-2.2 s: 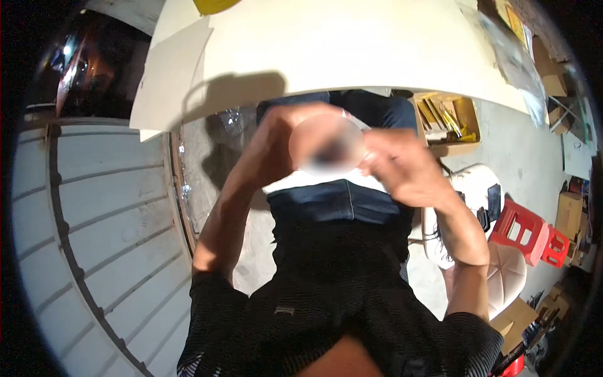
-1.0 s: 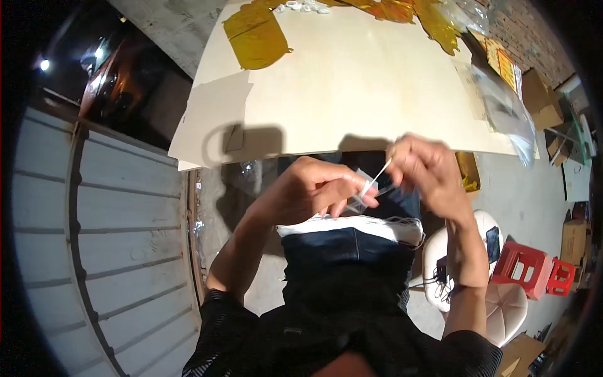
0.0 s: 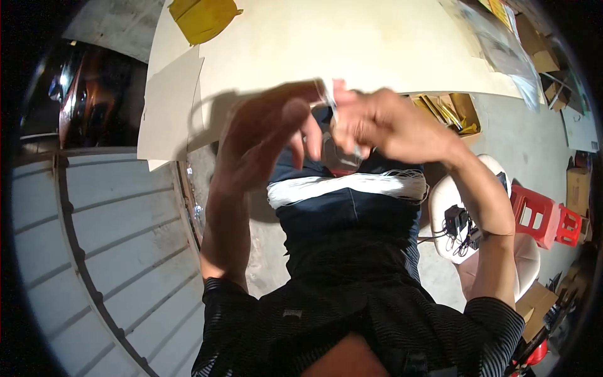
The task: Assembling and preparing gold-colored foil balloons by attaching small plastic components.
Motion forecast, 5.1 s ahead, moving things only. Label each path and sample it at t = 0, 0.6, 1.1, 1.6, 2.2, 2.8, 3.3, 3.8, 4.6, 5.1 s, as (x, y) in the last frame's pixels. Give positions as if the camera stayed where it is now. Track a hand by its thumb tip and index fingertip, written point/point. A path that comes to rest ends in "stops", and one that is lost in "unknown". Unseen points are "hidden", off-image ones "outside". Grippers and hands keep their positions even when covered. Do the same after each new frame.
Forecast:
white string coil: (327, 94) (338, 110) (338, 124) (329, 110) hidden hidden (167, 37) outside outside outside
left hand: (305, 114)/(330, 85) (324, 125)/(346, 99) (340, 134)/(351, 118) (345, 123)/(349, 85) (333, 135)/(333, 142) (291, 93)/(285, 89) (273, 59)/(266, 49) (279, 57)/(270, 47) (292, 66)/(285, 59) (293, 67)/(288, 63)
right hand: (345, 113)/(345, 134) (348, 106)/(345, 120) (353, 104)/(353, 112) (348, 110)/(350, 105) (339, 132)/(337, 113) (303, 91)/(300, 79) (285, 48)/(292, 51) outside outside outside

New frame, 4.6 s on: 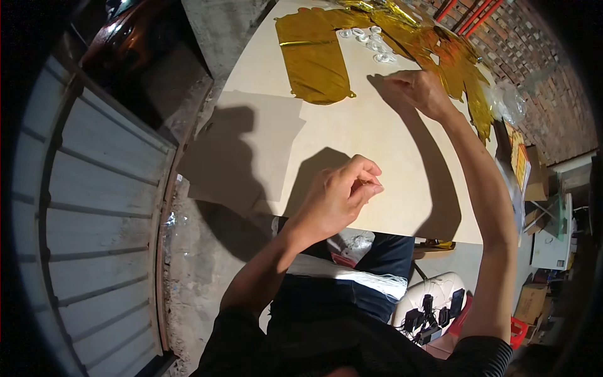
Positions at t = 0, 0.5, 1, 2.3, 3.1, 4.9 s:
white string coil: hidden hidden hidden (370, 262) (384, 248) (446, 253)
left hand: (375, 185)/(372, 174) (378, 189)/(374, 180) (355, 252)/(358, 250) (365, 261)/(363, 262) (379, 256)/(388, 256) (415, 256)/(430, 247)
right hand: (401, 84)/(389, 79) (388, 70)/(371, 56) (417, 259)/(411, 256) (372, 256)/(368, 256) (382, 261)/(375, 267) (426, 274)/(413, 276)

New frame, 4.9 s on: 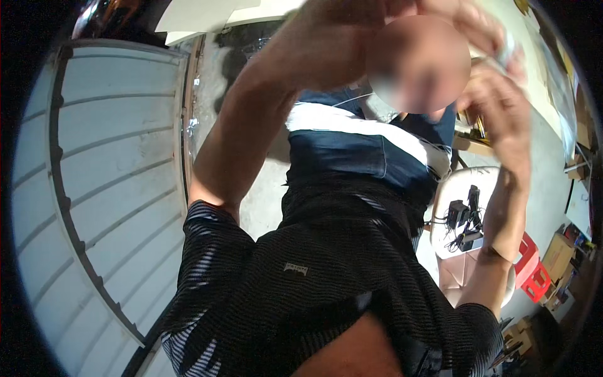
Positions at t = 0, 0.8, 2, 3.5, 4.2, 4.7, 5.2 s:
white string coil: (507, 49) (504, 82) (464, 31) outside hidden hidden hidden
left hand: (460, 30)/(481, 41) (444, 35)/(500, 37) (446, 58)/(468, 28) outside outside outside unknown
right hand: (486, 87)/(466, 97) (521, 68)/(497, 69) (455, 60)/(442, 67) unknown

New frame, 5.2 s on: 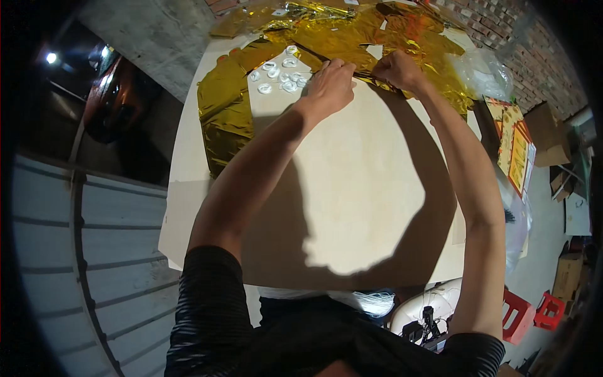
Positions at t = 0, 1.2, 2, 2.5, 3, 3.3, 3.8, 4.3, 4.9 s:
gold foil letter A balloon: (391, 45) (387, 44) (384, 40) (419, 28) (477, 17) (478, 49) (385, 171) (365, 204) (371, 171)
left hand: (350, 81)/(350, 66) (358, 72)/(357, 68) (354, 69)/(351, 58) (372, 72)/(361, 48) outside outside (284, 148)/(313, 139) (292, 191)/(325, 173) (236, 174)/(240, 163)
right hand: (375, 71)/(375, 71) (365, 77)/(368, 73) (385, 45)/(385, 46) unknown

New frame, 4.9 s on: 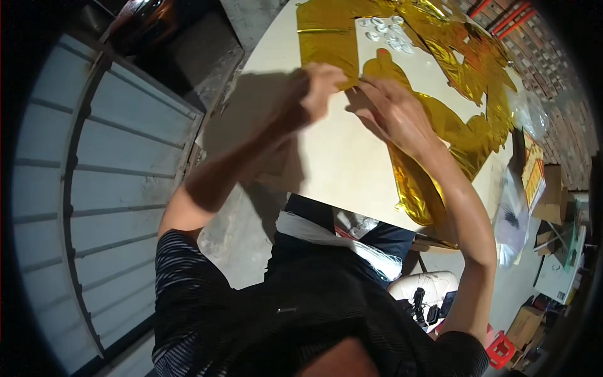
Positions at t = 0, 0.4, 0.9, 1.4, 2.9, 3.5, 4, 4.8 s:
gold foil letter T balloon: (328, 40) (327, 39) (329, 40) (328, 40) (325, 31) (325, 31) (328, 27) (328, 26)
left hand: (333, 90)/(346, 80) (310, 84)/(314, 69) (307, 76)/(317, 68) (311, 87)/(317, 71) (317, 69)/(315, 43) (313, 57)/(318, 52) (321, 53)/(321, 55) (318, 55)/(306, 53)
right hand: (368, 108)/(366, 86) (344, 82)/(340, 78) (343, 91)/(341, 84) (343, 93)/(340, 84) (336, 51)/(343, 54) (335, 54)/(342, 45) (336, 56)/(335, 52) (342, 73)/(337, 47)

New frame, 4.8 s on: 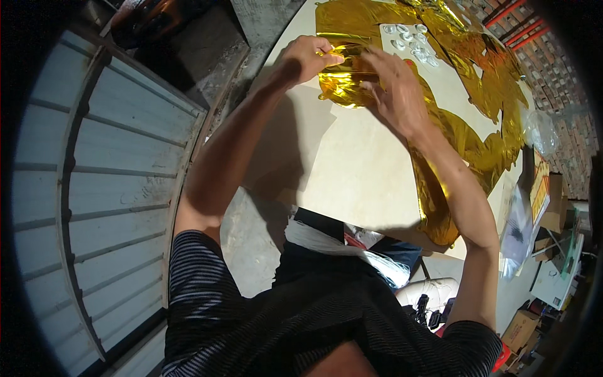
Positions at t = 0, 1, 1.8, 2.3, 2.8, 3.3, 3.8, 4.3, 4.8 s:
gold foil letter T balloon: (349, 28) outside outside outside (485, 111) (456, 192) (460, 170) (449, 155) (433, 162)
right hand: (368, 83)/(366, 56) (354, 103)/(350, 93) (344, 14)/(345, 7) outside/(362, 2) (488, 58)/(451, 52) (489, 155)/(488, 142) (517, 169)/(514, 149) (506, 138)/(507, 138) (496, 129)/(498, 119)

